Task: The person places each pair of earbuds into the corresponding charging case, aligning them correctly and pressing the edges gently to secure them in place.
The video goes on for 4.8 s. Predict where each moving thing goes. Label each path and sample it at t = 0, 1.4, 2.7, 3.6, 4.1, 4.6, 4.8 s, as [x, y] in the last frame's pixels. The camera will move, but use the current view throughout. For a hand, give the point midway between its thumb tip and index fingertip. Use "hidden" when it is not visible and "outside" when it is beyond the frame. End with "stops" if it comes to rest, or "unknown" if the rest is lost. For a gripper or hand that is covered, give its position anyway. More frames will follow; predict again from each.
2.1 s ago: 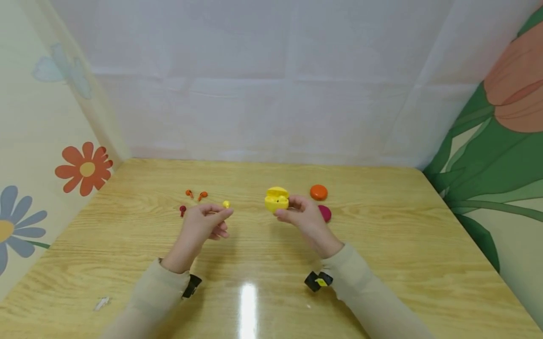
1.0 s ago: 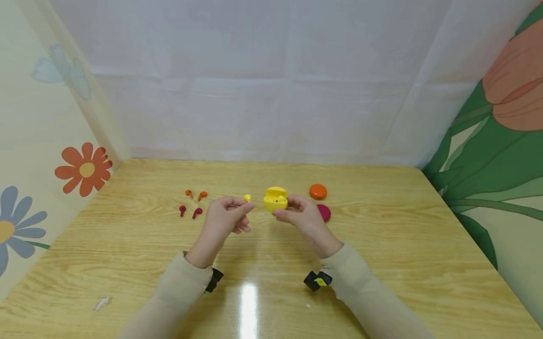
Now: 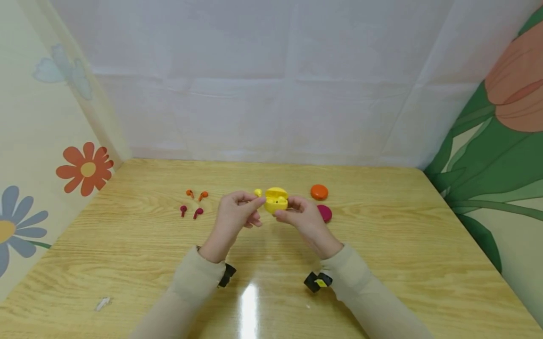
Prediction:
yellow charging case: [277, 201] [276, 200] [277, 202] [277, 204] [283, 206] [295, 210] [299, 213]
yellow earbud: [258, 192] [279, 199] [282, 200] hidden hidden hidden hidden
left hand: [266, 201] [278, 201] [268, 194] [271, 197] [278, 206] [294, 215] [297, 217]
right hand: [280, 207] [278, 207] [281, 209] [281, 210] [289, 209] [304, 211] [308, 212]

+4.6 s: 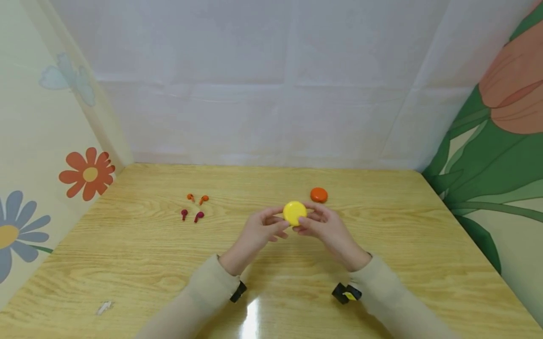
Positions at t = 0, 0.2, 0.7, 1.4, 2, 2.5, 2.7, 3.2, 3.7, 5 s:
yellow charging case: [294, 213] [298, 215] [304, 220] [315, 224] [322, 226] [330, 228] [332, 230] [342, 231] [348, 231] [363, 234]
left hand: [293, 218] [297, 219] [302, 221] [314, 225] [322, 228] [330, 229] [333, 232] [341, 232] [348, 232] [363, 235]
right hand: [304, 213] [308, 214] [315, 219] [326, 225] [333, 226] [341, 227] [343, 229] [354, 231] [360, 231] [374, 236]

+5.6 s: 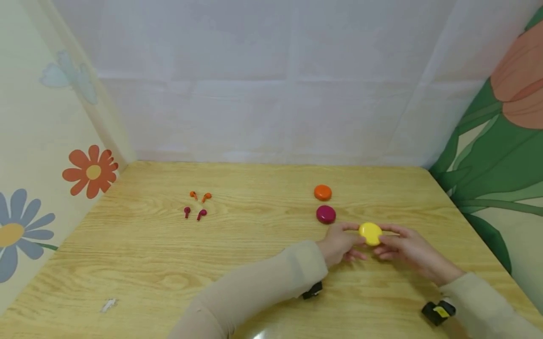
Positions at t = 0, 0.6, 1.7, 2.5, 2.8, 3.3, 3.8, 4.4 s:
left hand: [371, 236] [373, 241] [374, 244] [347, 233] [334, 228] [322, 224] [318, 221] [317, 217]
right hand: [383, 235] [388, 239] [388, 241] [390, 229] [381, 225] [368, 220] [356, 218] [350, 216]

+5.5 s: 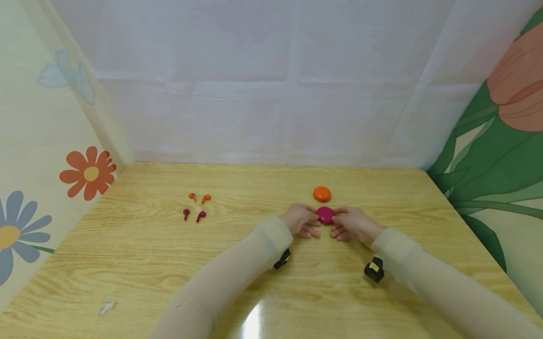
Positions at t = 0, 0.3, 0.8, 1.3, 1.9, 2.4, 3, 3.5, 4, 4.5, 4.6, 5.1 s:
magenta charging case: [325, 216] [326, 216] [325, 213] [322, 211] [317, 208] [312, 206] [306, 206] [304, 208] stops
left hand: [323, 217] [326, 217] [323, 212] [321, 210] [313, 204] [307, 200] stops
right hand: [337, 219] [337, 218] [334, 216] [328, 217] [324, 214] [317, 213] [312, 213] [308, 215] stops

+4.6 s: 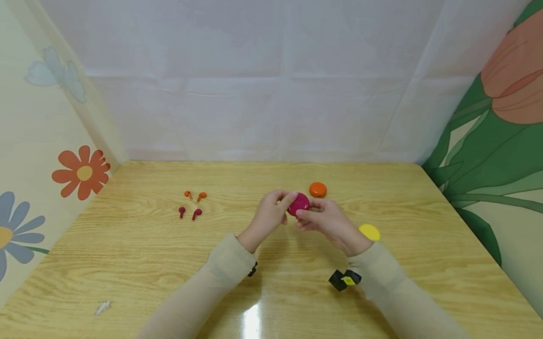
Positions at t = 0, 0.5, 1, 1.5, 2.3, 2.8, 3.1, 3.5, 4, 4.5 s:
left hand: [302, 197] [301, 196] [301, 195] [296, 194] [252, 196] [242, 199] [236, 203] [224, 206] [208, 209] [196, 213]

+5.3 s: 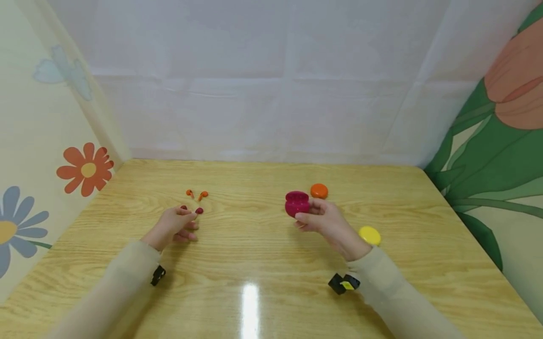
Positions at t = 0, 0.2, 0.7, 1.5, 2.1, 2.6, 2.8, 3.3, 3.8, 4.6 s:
magenta earbud: [199, 211] [199, 211] [200, 210] [200, 211] [198, 208] [205, 207] [210, 207] [213, 208] [217, 210] [226, 211]
left hand: [195, 216] [197, 217] [200, 217] [201, 216] [201, 214] [208, 214] [212, 213] [215, 214] [219, 215] [228, 219]
right hand: [302, 210] [302, 210] [302, 211] [303, 212] [301, 213] [298, 214] [299, 214] [299, 214] [295, 214] [291, 217]

